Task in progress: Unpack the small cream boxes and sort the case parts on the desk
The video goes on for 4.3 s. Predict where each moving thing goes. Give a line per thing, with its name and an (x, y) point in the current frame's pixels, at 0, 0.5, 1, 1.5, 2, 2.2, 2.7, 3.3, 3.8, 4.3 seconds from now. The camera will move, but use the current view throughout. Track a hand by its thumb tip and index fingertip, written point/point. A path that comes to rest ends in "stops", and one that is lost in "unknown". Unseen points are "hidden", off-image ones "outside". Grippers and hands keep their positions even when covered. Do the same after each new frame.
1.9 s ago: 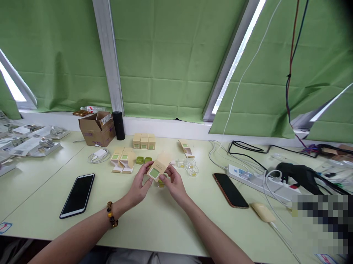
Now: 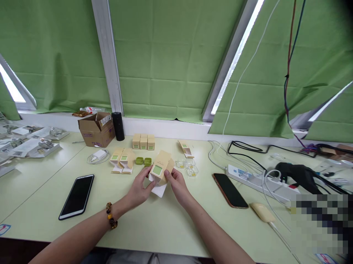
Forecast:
cream cardboard box with green label: (161, 170) (164, 173) (157, 166) (149, 160) (157, 163) (157, 169) (163, 181) (119, 180) (123, 182) (121, 177)
left hand: (156, 181)/(155, 166) (150, 177)/(150, 165) (160, 187)/(155, 166) (144, 164)/(148, 162) (151, 171)/(154, 171) (146, 167)/(154, 168) (159, 184)/(162, 172) (118, 182)/(112, 170) (119, 181)/(115, 173) (131, 168)/(130, 158)
right hand: (166, 170)/(160, 168) (169, 168)/(165, 167) (164, 181)/(158, 167) (167, 172)/(164, 166) (164, 172)/(162, 171) (165, 172)/(163, 171) (156, 183)/(158, 171) (165, 173)/(164, 168) stops

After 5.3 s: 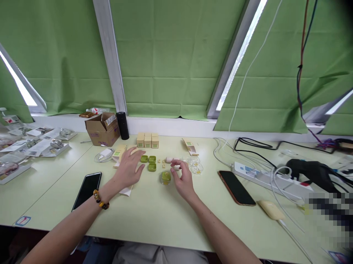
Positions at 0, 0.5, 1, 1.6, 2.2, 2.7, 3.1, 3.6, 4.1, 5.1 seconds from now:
green plastic case base: (166, 176) (165, 176) (166, 170) (166, 167) (167, 166) (164, 165) (167, 167) (167, 171) (160, 166) (159, 170)
clear plastic case lid: (166, 181) (165, 181) (166, 174) (166, 171) (165, 169) (164, 170) (166, 171) (165, 170) (163, 169) (164, 172)
left hand: (143, 165)/(146, 153) (157, 173)/(165, 168) (165, 179)/(163, 165) (164, 172)/(163, 163) (160, 167)/(164, 166) (158, 165)/(158, 163) (163, 171)/(161, 164) (167, 177)/(168, 171) (160, 169)/(158, 162) (158, 166)/(161, 167)
right hand: (174, 169)/(172, 163) (169, 185)/(165, 172) (165, 177)/(166, 167) (165, 172)/(167, 163) (165, 173)/(166, 162) (166, 172)/(168, 162) (166, 174)/(167, 162) (166, 178)/(167, 164) (165, 176)/(170, 161) (163, 178)/(164, 165)

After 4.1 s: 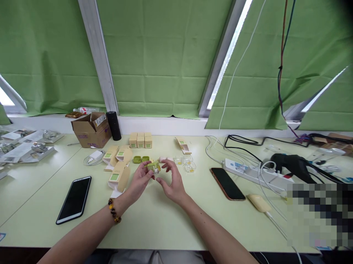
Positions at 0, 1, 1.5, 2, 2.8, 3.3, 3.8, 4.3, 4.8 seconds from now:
green plastic case base: (153, 166) (152, 171) (145, 165) (146, 167) stops
clear plastic case lid: (156, 169) (157, 173) (162, 169) (166, 172) (171, 165) (181, 157) (183, 151) (183, 169) (182, 169)
left hand: (153, 170)/(151, 163) (151, 167)/(154, 167) (145, 162)/(147, 164) stops
right hand: (158, 177)/(163, 161) (156, 179)/(157, 165) (161, 174)/(164, 161) (164, 176)/(167, 164) (179, 160)/(175, 168) (187, 155)/(185, 162) (187, 155)/(185, 156) (188, 166)/(183, 169) (188, 167)/(184, 171)

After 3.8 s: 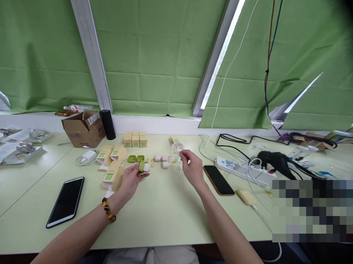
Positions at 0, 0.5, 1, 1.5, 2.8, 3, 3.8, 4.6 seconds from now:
green plastic case base: (142, 166) (142, 167) (142, 167) (142, 167) (156, 167) stops
clear plastic case lid: (177, 150) (177, 168) (177, 168) hidden (174, 167) stops
small white case insert: (147, 167) (147, 167) (147, 167) (147, 167) (161, 170) (160, 168) (156, 162) (151, 167)
left hand: (141, 163)/(144, 165) (141, 163)/(144, 165) (142, 163)/(144, 165) (144, 164)/(146, 165) (147, 166)/(147, 164) (145, 166)/(145, 163) (150, 174)/(153, 169) (147, 174)/(150, 167)
right hand: (182, 154)/(179, 155) (182, 164)/(177, 167) (182, 166)/(179, 169) (168, 168)/(165, 160) (151, 172)/(159, 162) (152, 171)/(159, 162) (155, 168)/(159, 161) (153, 171)/(159, 159)

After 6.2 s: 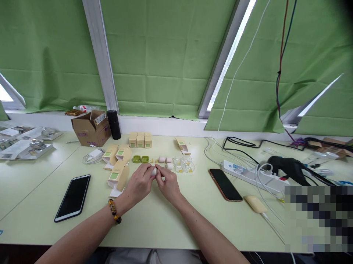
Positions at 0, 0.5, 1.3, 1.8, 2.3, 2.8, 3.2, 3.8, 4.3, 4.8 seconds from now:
green plastic case base: (156, 172) (155, 169) (154, 169) (161, 164) (178, 156) (178, 156) (176, 157) (173, 157) (157, 170) (157, 166)
small white case insert: (154, 171) (150, 168) (142, 159) (142, 158) (156, 164) (163, 165) stops
left hand: (152, 174)/(157, 169) (150, 171)/(153, 164) (141, 160)/(143, 157) (139, 157)/(142, 155) (157, 167)/(157, 161) (163, 167)/(163, 164) (164, 167)/(162, 165) (159, 165)/(161, 161) (149, 172)/(152, 164) (151, 175)/(152, 164)
right hand: (158, 171)/(153, 164) (155, 175)/(153, 162) (155, 174)/(156, 165) (161, 168)/(163, 159) (178, 158)/(183, 153) (177, 159)/(182, 153) (175, 160)/(180, 153) (173, 161)/(178, 154) (157, 176)/(161, 165) (162, 169)/(156, 167)

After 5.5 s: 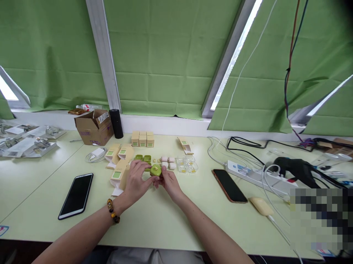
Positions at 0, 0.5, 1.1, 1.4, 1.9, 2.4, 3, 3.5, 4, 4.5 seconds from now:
left hand: (157, 175)/(152, 168) (152, 171)/(152, 163) (150, 170)/(152, 169) (152, 171)/(152, 171) (151, 171)/(150, 158) (154, 174)/(155, 163) (155, 176)/(155, 168) (156, 178)/(155, 173) (153, 176)/(158, 168) (154, 175)/(156, 167)
right hand: (163, 166)/(155, 179) (156, 172)/(155, 165) (155, 175)/(156, 162) (155, 177)/(154, 164) (158, 174)/(159, 162) (160, 175)/(158, 163) (161, 172)/(159, 170) (161, 173)/(157, 175) stops

